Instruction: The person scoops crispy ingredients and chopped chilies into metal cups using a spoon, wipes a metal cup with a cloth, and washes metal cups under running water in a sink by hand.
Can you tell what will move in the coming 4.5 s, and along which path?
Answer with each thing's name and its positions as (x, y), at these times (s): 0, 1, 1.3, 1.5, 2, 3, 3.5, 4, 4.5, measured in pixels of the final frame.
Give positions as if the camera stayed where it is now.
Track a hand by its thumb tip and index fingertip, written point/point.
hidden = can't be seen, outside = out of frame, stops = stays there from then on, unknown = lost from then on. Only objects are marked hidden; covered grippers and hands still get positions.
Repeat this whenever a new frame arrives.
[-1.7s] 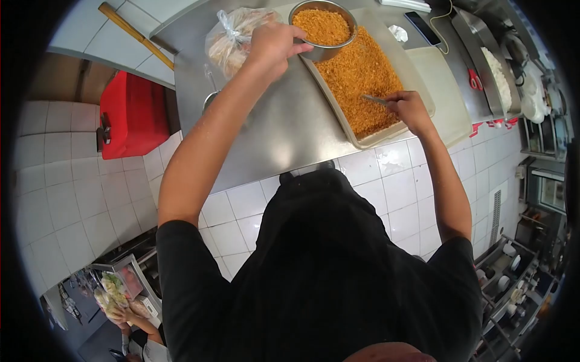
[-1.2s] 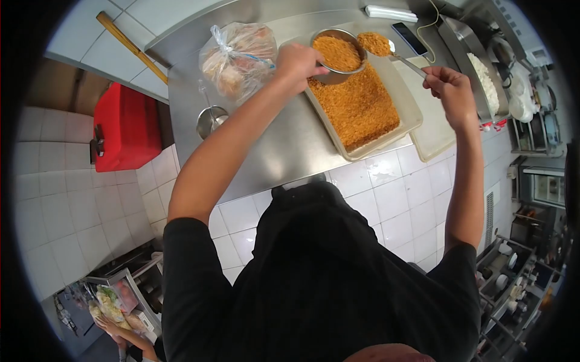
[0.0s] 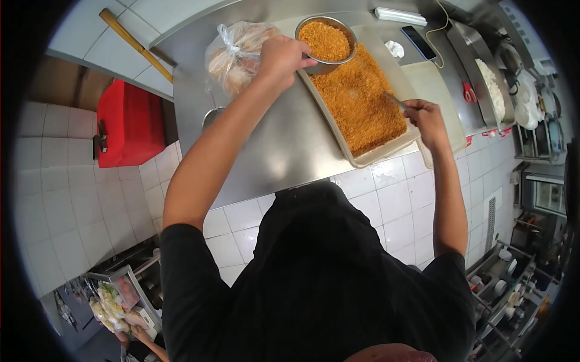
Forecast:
metal cup of orange crispy crumbs: (325, 43) (353, 56) (351, 59) (358, 59) (438, 174) (445, 336) (439, 344) (406, 361) outside
metal spoon: (395, 100) (407, 119) (395, 127) (392, 132) (443, 249) outside outside outside hidden
left hand: (307, 45)/(302, 45) (334, 56)/(330, 56) (331, 61)/(326, 59) (330, 60)/(332, 60) (426, 167)/(425, 162) (448, 331)/(450, 330) (442, 340)/(445, 339) (413, 358)/(415, 357) outside
right hand: (408, 110)/(403, 104) (417, 154)/(417, 142) (405, 170)/(406, 153) (392, 171)/(398, 159) (424, 264)/(427, 260) outside outside outside outside

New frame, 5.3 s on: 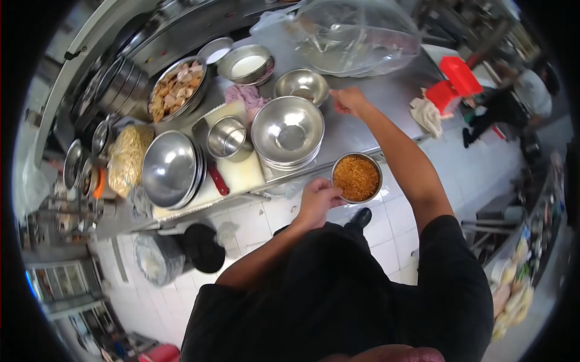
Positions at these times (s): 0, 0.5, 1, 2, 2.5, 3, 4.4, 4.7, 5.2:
metal cup of orange crispy crumbs: (356, 177) (362, 156) (373, 142) (372, 127) (372, 125) (369, 136) (506, 161) (512, 143) (524, 135)
shallow steel bowl with crumb leftovers: (302, 88) (342, 100) (384, 89) (378, 106) (383, 95) (385, 86) (531, 203) (539, 177) (552, 179)
left hand: (339, 188)/(334, 188) (356, 174)/(353, 176) (369, 156)/(366, 158) (370, 136)/(367, 142) (363, 136)/(356, 141) (362, 148)/(360, 152) (501, 160)/(500, 158) (508, 141)/(507, 139) (521, 132)/(521, 131)
right hand: (329, 92)/(333, 100) (362, 103)/(359, 100) (408, 97)/(409, 88) (400, 110)/(404, 112) (404, 99)/(405, 100) (404, 104)/(402, 95) (522, 211)/(521, 211) (533, 185)/(531, 185) (547, 183)/(547, 184)

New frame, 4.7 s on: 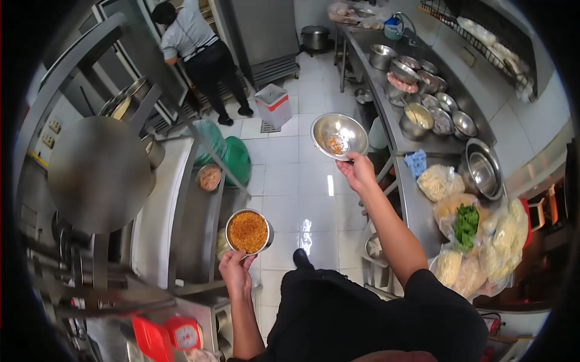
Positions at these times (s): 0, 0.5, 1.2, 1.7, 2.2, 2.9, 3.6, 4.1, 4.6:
metal cup of orange crispy crumbs: (248, 232) (257, 137) (244, 141) (215, 192) (110, 244) (73, 217) (82, 229) stops
shallow steel bowl with crumb leftovers: (339, 137) (361, 58) hidden hidden hidden hidden hidden hidden hidden
left hand: (240, 248)/(238, 249) (249, 148)/(246, 150) (247, 148)/(246, 149) (219, 207)/(220, 211) (109, 271)/(111, 272) (71, 228)/(72, 229) outside outside unknown
right hand: (349, 154)/(348, 151) (362, 65)/(362, 65) (350, 59)/(347, 61) (218, 167)/(225, 171) (134, 188)/(153, 195) (145, 186)/(141, 189) (203, 319)/(206, 320) outside outside

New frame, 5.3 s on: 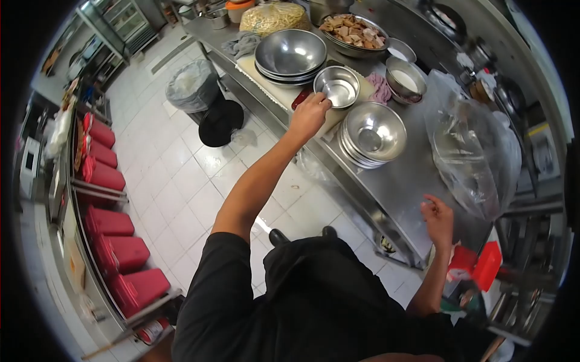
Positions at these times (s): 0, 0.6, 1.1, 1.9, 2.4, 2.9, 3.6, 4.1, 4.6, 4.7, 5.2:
clean steel cup, refilled with chilies: (336, 88) (262, 117) (368, 224) (438, 265) (426, 263) (434, 256) (416, 215) (430, 213) (426, 228) (426, 230) (444, 251)
steel cup with chili residue: (527, 306) (527, 306) (527, 306) (527, 306) (531, 302) (516, 328) (452, 211) (466, 197) (474, 222) (477, 228) (461, 320)
left hand: (325, 108)/(328, 105) (233, 146)/(235, 142) (317, 231)/(326, 228) (440, 265)/(439, 251) (428, 263)/(427, 250) (439, 260)/(432, 242) (435, 224)/(403, 200) (438, 221)/(413, 195) (430, 236)/(411, 208) (427, 239)/(412, 212) (445, 249)/(437, 247)
right hand: (424, 203)/(426, 195) (337, 154)/(338, 143) (395, 238)/(419, 203) (526, 317)/(522, 317) (531, 312)/(530, 311) (516, 340)/(515, 342) (449, 238)/(452, 244) (468, 230)/(471, 238) (480, 243)/(477, 255) (480, 251)/(478, 260) (460, 334)/(460, 337)

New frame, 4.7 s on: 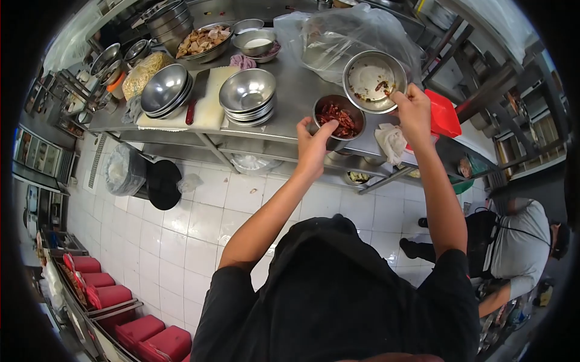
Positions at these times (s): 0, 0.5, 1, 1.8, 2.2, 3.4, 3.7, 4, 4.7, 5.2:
clean steel cup, refilled with chilies: (338, 121) (365, 123) (525, 146) hidden hidden (515, 114) stops
steel cup with chili residue: (375, 81) (453, 167) (487, 195) (497, 191) (501, 189) (490, 163) (492, 157) (488, 151) (490, 141) (486, 145)
left hand: (333, 122)/(313, 118) (354, 115)/(352, 122) (519, 127)/(518, 121) unknown
right hand: (394, 93)/(400, 101) (465, 179)/(469, 182) (491, 206)/(493, 209) unknown

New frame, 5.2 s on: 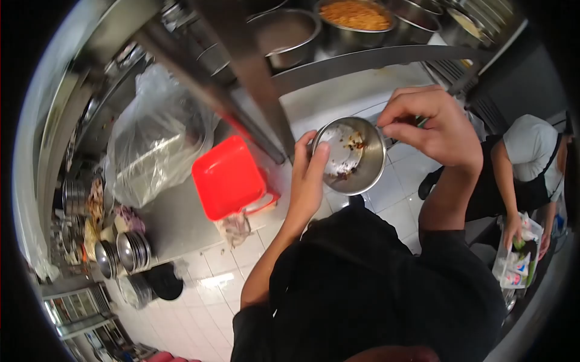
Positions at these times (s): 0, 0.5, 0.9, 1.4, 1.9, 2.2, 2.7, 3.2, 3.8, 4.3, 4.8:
shallow steel bowl with crumb leftovers: hidden hidden (536, 234) (536, 234) (536, 234) (536, 234) (536, 234) (536, 234) (536, 234) (536, 234) (519, 246)
steel cup with chili residue: (349, 156) (431, 125) (464, 112) (482, 114) (452, 99) (471, 100) (519, 132) (545, 175) (537, 222) (531, 234) (530, 231)
left hand: (324, 144)/(316, 132) (422, 107)/(412, 103) (462, 103)/(454, 94) (481, 105)/(474, 96) (452, 86)/(440, 91) (472, 88)/(464, 93) (522, 122)/(515, 125) (547, 168)/(545, 170) (541, 219)/(537, 220) (533, 235)/(532, 237) (532, 234)/(530, 237)
right hand: (394, 131)/(391, 124) (478, 108)/(473, 103) (457, 116)/(458, 116) (472, 111)/(469, 113) (463, 73)/(459, 67) (487, 78)/(486, 76) (542, 176)/(542, 181) (546, 234)/(545, 245) (541, 233)/(540, 235) (540, 243)/(539, 246) (528, 239)/(525, 241)

